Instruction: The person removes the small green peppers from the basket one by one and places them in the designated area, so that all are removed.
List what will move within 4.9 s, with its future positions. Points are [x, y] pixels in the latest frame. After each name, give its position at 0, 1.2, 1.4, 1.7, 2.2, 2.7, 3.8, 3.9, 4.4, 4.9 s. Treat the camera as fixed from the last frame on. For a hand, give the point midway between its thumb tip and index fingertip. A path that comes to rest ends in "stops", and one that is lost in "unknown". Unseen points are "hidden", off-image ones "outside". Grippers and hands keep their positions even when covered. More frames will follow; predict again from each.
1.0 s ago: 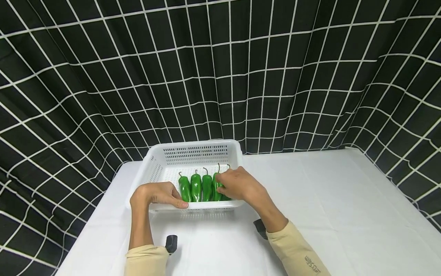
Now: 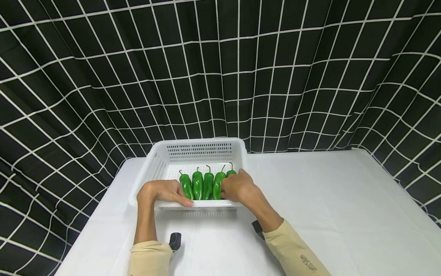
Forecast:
left hand: [187, 204] [188, 205] [188, 205] [188, 204] [188, 204] [188, 205] [189, 206] [189, 206] [189, 188] [194, 181]
right hand: [229, 198] [232, 185] [235, 180] [229, 184] [229, 199] [228, 198] [226, 201] [227, 199] [230, 190] [230, 186]

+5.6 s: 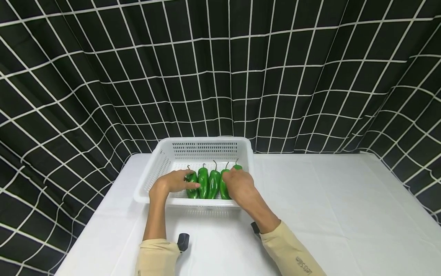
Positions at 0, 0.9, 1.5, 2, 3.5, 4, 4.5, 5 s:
green pepper: [236, 178] [263, 156] [269, 164] [270, 172] [271, 176] [269, 177] [270, 181] [266, 180]
green pepper: [192, 184] [199, 185] stops
left hand: [201, 179] [209, 180] [211, 179] [205, 194] [200, 205] stops
right hand: [236, 185] [263, 167] [272, 171] [276, 179] [267, 191] [269, 190] stops

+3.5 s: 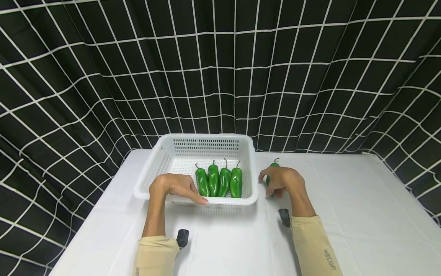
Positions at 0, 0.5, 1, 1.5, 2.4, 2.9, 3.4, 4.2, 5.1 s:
green pepper: [236, 182] [236, 182] [236, 182] [236, 182] [236, 182] [236, 182] [236, 182] [235, 180] [233, 172]
right hand: [269, 190] [271, 189] [272, 183] [272, 186] [273, 181] [265, 164] [237, 176] [236, 197] [237, 185]

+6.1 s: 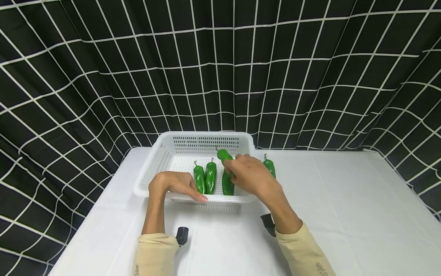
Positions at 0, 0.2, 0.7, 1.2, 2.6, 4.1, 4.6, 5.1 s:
green pepper: [229, 163] [235, 158] [248, 151] [260, 149] [282, 175] [281, 179] stops
right hand: [237, 176] [245, 170] [259, 163] [272, 158] [291, 172] [290, 184] [290, 177] [274, 159]

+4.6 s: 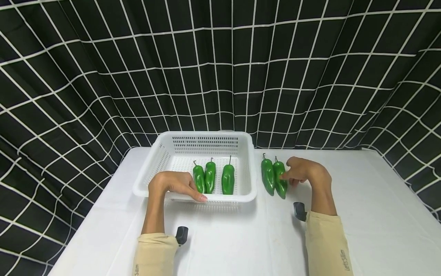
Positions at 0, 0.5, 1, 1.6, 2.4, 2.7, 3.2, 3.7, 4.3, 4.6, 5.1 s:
green pepper: [227, 179] [227, 179] [227, 179] [227, 180] [229, 180] [230, 178] [229, 174] [231, 175] [223, 170] [225, 159] [245, 148]
right hand: [289, 176] [273, 158] [249, 157] [227, 181] [231, 189] [232, 186] [232, 186] [233, 190] [229, 183] [233, 172] [252, 163]

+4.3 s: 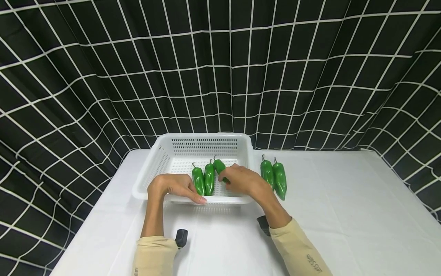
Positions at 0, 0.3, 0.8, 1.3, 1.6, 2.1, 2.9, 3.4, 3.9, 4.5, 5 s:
green pepper: [223, 172] [224, 161] [244, 150] [276, 148] [295, 161] [295, 176] [291, 179] stops
right hand: [228, 184] [232, 174] [251, 164] [280, 162] [298, 169] [301, 178] [301, 190] [304, 186] [279, 153] [214, 176] [210, 189]

